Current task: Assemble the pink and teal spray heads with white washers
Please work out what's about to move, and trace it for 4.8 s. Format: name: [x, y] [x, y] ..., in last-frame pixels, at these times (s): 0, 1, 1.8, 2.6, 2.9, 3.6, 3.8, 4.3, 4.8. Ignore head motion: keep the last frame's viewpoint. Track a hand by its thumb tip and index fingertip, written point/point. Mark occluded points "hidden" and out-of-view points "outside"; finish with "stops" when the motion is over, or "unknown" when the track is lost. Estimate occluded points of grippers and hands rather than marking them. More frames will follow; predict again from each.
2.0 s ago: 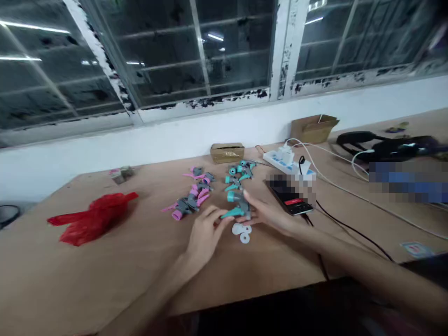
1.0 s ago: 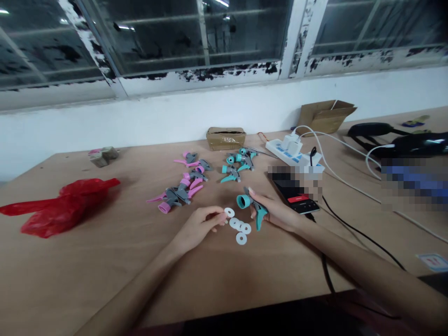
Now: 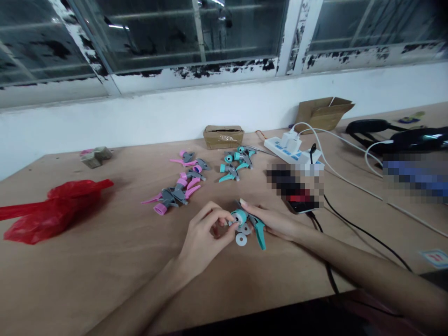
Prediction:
teal and gray spray head: [251, 223] [250, 222] [248, 222] [243, 221] [245, 212] [242, 170] stops
pink and gray spray head: [162, 201] [162, 201] [162, 201] [162, 201] [162, 201] [162, 201] [160, 211] [245, 201] [251, 195]
left hand: [232, 224]/[233, 224] [235, 223]/[235, 219] [232, 221]/[233, 224] [231, 218]/[231, 223] [224, 215]/[229, 216] [172, 214]/[160, 202] [163, 217]/[160, 210] [243, 224]/[241, 206] [234, 227]/[231, 222]
right hand: [241, 203]/[242, 221] [240, 205]/[236, 222] [238, 205]/[238, 222] [235, 211]/[234, 213] [239, 207]/[238, 199] [240, 182]/[248, 180] [236, 204]/[238, 198] [243, 192]/[240, 207] [248, 190]/[246, 200]

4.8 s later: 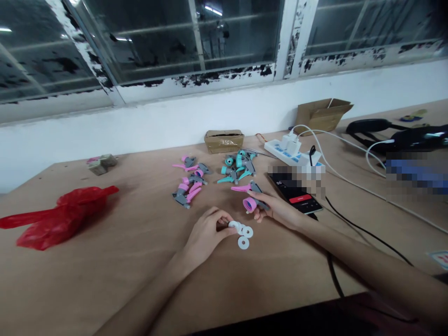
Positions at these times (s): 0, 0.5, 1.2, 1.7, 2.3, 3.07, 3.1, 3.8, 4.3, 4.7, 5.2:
pink and gray spray head: [252, 198] [247, 207] [244, 213] [245, 211] [247, 210] [247, 206] [247, 206] [244, 225] [238, 218] [247, 196] [234, 192]
white washer: [234, 225] [240, 222] [242, 222] hidden hidden hidden hidden [246, 234] [239, 222] [248, 195] [235, 189]
left hand: [236, 230]/[233, 225] [235, 219]/[236, 223] [238, 224]/[238, 225] [238, 225]/[241, 223] [241, 224]/[242, 221] [238, 221]/[238, 219] [237, 221]/[238, 220] [248, 235]/[247, 219] [240, 226]/[238, 214] [216, 208]/[213, 193] [205, 199]/[203, 191]
right hand: [249, 193]/[247, 203] [243, 205]/[240, 210] [241, 207]/[238, 220] [243, 206]/[233, 205] [244, 204]/[233, 202] [248, 203]/[242, 204] [248, 203]/[242, 204] [242, 212]/[227, 218] [243, 238]/[232, 215] [248, 205]/[246, 192] [235, 198]/[232, 185]

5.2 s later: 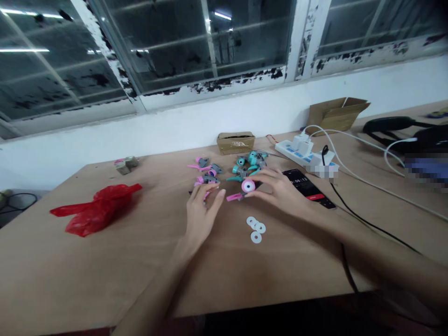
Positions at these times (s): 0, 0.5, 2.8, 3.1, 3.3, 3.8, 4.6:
pink and gray spray head: [247, 189] [249, 211] [239, 170] stops
white washer: [248, 186] [250, 210] hidden hidden hidden hidden hidden
pink and gray spray head: [199, 189] [199, 189] [199, 189] [202, 195] [215, 196] [242, 212] [247, 218]
white washer: [251, 221] [251, 221] [251, 221] [251, 221] [252, 218] [250, 215] [244, 208]
left hand: [220, 194]/[218, 187] [246, 218]/[250, 214] [202, 192]/[200, 184] [201, 187]/[198, 178] [215, 191]/[211, 179] [241, 212]/[239, 197] [243, 218]/[238, 200]
right hand: [248, 194]/[245, 182] [253, 220]/[253, 215] [251, 199]/[252, 193] [250, 229]/[245, 217] [251, 223]/[250, 218] [250, 216]/[252, 216] [247, 206]/[242, 206]

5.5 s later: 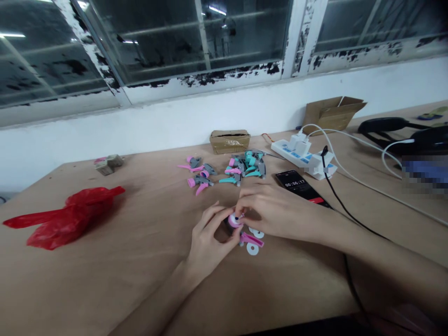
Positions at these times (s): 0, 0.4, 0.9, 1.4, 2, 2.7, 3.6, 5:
pink and gray spray head: [240, 229] [236, 227] [236, 226] [235, 227] [234, 225] [228, 224] [228, 223] [237, 164]
white washer: [236, 218] [231, 218] [231, 216] [229, 218] [228, 216] hidden [224, 217] hidden
left hand: [235, 226]/[235, 214] [232, 224]/[232, 212] [231, 224]/[231, 212] [228, 224]/[230, 210] [228, 222]/[230, 210] [228, 224]/[230, 209] [227, 224]/[219, 195] [195, 196]/[190, 191]
right hand: [241, 218]/[241, 220] [237, 218]/[238, 218] [235, 219]/[241, 220] [236, 220]/[237, 220] [236, 220]/[240, 222] [234, 223]/[235, 227] [229, 232]/[228, 222] [241, 171]/[239, 157]

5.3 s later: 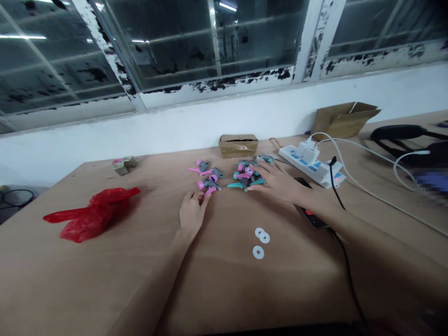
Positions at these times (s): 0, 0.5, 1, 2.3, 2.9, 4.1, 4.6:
pink and gray spray head: [209, 186] [257, 208] [273, 202] [274, 227] [272, 228] stops
white washer: [260, 232] [260, 232] [259, 232] [260, 221] [257, 218] hidden hidden
left hand: [209, 195]/[206, 198] [241, 219]/[242, 218] [269, 245]/[267, 236] [256, 220]/[254, 219] [259, 225]/[259, 224] [260, 225]/[263, 226] [257, 224]/[259, 226]
right hand: [250, 189]/[249, 167] [255, 195]/[247, 205] [270, 187]/[266, 199] [264, 205]/[265, 229] [264, 206]/[259, 223] [263, 227]/[255, 217] [262, 225]/[255, 217]

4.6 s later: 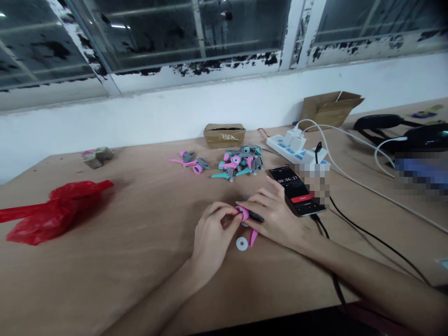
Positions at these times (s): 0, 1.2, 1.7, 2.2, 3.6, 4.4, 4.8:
pink and gray spray head: [250, 218] [245, 220] [243, 228] [245, 190] [232, 163] stops
pink and gray spray head: [199, 165] [199, 165] [199, 165] [199, 165] [242, 216] [250, 193] [245, 205]
white washer: [245, 239] [245, 239] [245, 239] [245, 239] hidden [238, 217] [239, 211]
left hand: [239, 215]/[241, 217] [244, 226]/[244, 216] [244, 226]/[246, 221] [223, 204]/[227, 202] [239, 227]/[230, 208] [237, 212]/[238, 215] [234, 209]/[238, 208]
right hand: [244, 216]/[237, 208] [244, 218]/[242, 208] [247, 222]/[243, 217] [235, 188]/[244, 182] [249, 222]/[239, 212] [250, 201]/[252, 193] [246, 212]/[245, 204]

